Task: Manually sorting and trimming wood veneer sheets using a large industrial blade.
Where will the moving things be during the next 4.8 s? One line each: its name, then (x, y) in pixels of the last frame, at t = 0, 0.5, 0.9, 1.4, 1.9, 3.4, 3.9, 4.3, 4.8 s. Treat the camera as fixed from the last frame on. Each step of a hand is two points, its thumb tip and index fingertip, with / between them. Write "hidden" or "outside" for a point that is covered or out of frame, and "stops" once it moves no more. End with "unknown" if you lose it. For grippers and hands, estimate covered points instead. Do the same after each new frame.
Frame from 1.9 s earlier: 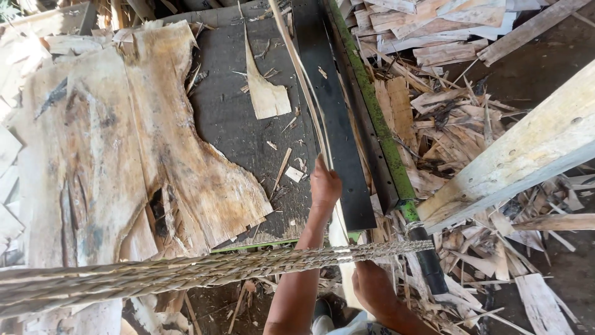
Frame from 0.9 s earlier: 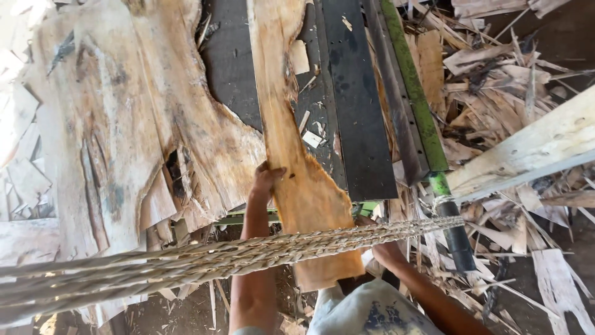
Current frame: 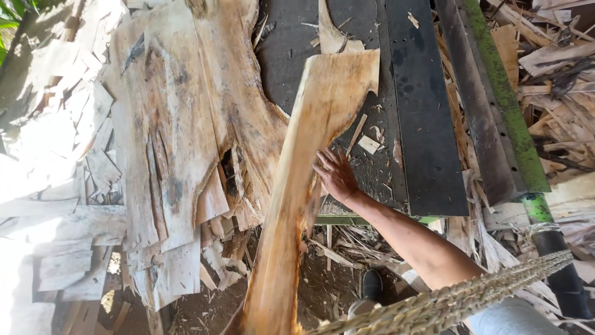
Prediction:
long narrow veneer strip: (295, 165) (262, 182) (272, 197) (224, 218) (235, 185) (320, 95) (421, 145) (416, 157) (411, 173)
green cutter blade arm with black handle: (502, 116) (502, 116) (502, 116) (502, 116) (502, 116) (502, 116) (502, 116) (502, 116) (512, 92)
right hand: (321, 173)/(313, 160) (265, 185)/(265, 183) (212, 242)/(210, 231) (257, 215)/(252, 181) (387, 189)/(423, 142) (469, 262)/(466, 251) unknown

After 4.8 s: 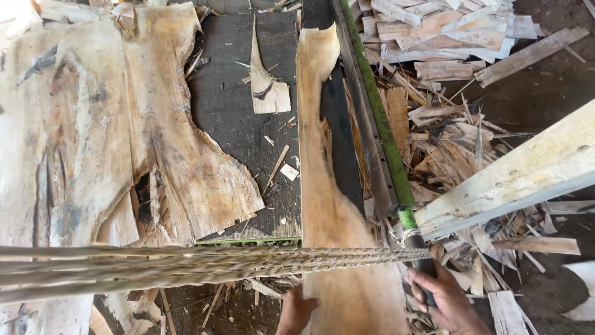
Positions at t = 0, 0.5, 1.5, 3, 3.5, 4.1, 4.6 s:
long narrow veneer strip: (321, 195) (325, 191) (344, 178) (341, 145) (348, 144) (319, 143) (329, 148)
green cutter blade arm with black handle: (381, 130) (388, 120) (368, 123) (374, 135) (382, 135) (373, 133) (372, 131)
left hand: (316, 299)/(306, 284) (327, 302)/(325, 293) (352, 276)/(348, 264) (348, 207)/(340, 209) (348, 204)/(339, 205) (322, 231)/(320, 228) (332, 237)/(333, 233)
right hand: (414, 270)/(416, 271) (426, 264)/(424, 254) (405, 265)/(415, 243) (400, 260)/(413, 235) (401, 267)/(414, 245) (398, 265)/(408, 242) (366, 271)/(368, 260)

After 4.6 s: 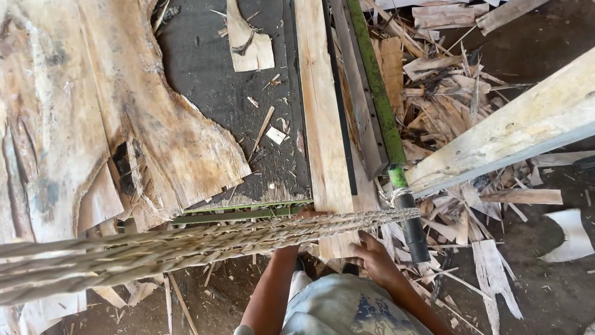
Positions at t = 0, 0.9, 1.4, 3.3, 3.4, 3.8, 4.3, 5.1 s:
long narrow veneer strip: (323, 121) (294, 150) (281, 199) hidden hidden hidden hidden hidden
short pointed veneer offcut: (365, 191) (365, 191) (365, 191) (365, 191) (365, 191) (372, 193) (361, 190) (388, 165)
left hand: (323, 212)/(325, 207) (310, 181)/(307, 174) (285, 218)/(285, 214) (350, 256)/(354, 254) (350, 255)/(352, 251) (342, 268)/(342, 263) (302, 286)/(294, 281) unknown
right hand: (357, 244)/(359, 234) (365, 271)/(370, 256) (368, 273)/(371, 261) unknown

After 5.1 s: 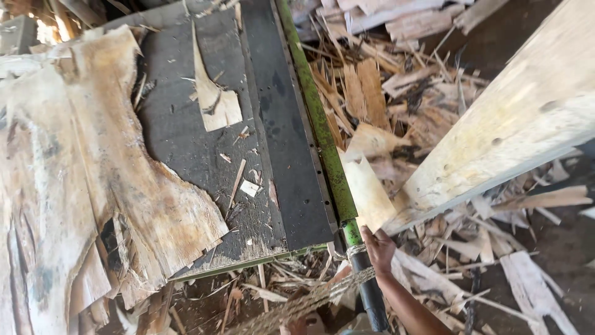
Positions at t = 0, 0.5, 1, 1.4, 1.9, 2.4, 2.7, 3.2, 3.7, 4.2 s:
green cutter blade arm with black handle: (318, 130) (318, 130) (318, 130) (330, 143) (330, 149) (338, 155) stops
short pointed veneer offcut: (367, 189) (374, 119) (273, 176) (306, 200) (305, 171) (310, 161) (296, 185) (278, 219) (290, 194) (277, 196)
right hand: (365, 228)/(365, 231) (380, 207)/(377, 205) (372, 267)/(377, 240) (355, 308)/(365, 268) (363, 299)/(378, 265) (366, 293)/(378, 270) (375, 307)/(385, 271) (374, 303)/(382, 260) (373, 293)/(383, 257) (377, 291)/(388, 269)

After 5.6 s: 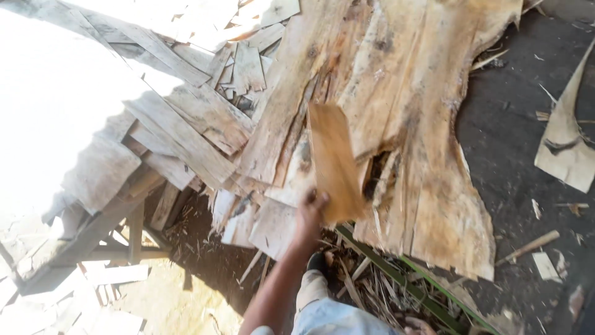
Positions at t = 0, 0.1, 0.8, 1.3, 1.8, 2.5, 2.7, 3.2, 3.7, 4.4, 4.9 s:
short pointed veneer offcut: (335, 163) (286, 107) hidden hidden hidden hidden hidden hidden hidden hidden hidden
large forked veneer sheet: (409, 102) (409, 102) (409, 102) (379, 111) (383, 109) (397, 115) (401, 117) (402, 123) (404, 131) (431, 154) (459, 168)
left hand: (321, 196)/(316, 189) (279, 135)/(271, 131) (304, 195)/(290, 170) (303, 194)/(301, 174) (295, 178)/(298, 165) (322, 204)/(312, 176) (321, 182)/(306, 159) (343, 164)/(324, 147) (337, 158)/(314, 145) (373, 174)/(367, 172) (390, 178)/(383, 178)

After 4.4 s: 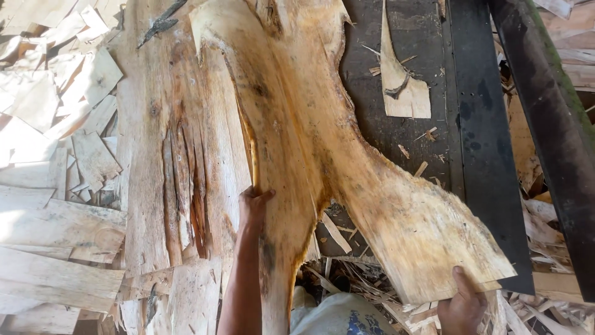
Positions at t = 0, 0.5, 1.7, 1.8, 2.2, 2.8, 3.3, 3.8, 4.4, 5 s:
large forked veneer sheet: (311, 149) (334, 151) (396, 200) (403, 200) (414, 203) (456, 192) (462, 199) (457, 193) (444, 195) (434, 192)
left hand: (273, 193)/(268, 194) (279, 195)/(274, 198) (333, 245)/(326, 236) (335, 247)/(329, 241) (357, 247)/(348, 241) (351, 233)/(355, 231) (367, 247)/(365, 254) (386, 258)/(381, 249) (375, 252)/(367, 236) (369, 249)/(368, 242)
right hand: (447, 286)/(456, 269) (496, 330)/(508, 315) outside outside outside outside outside outside outside outside

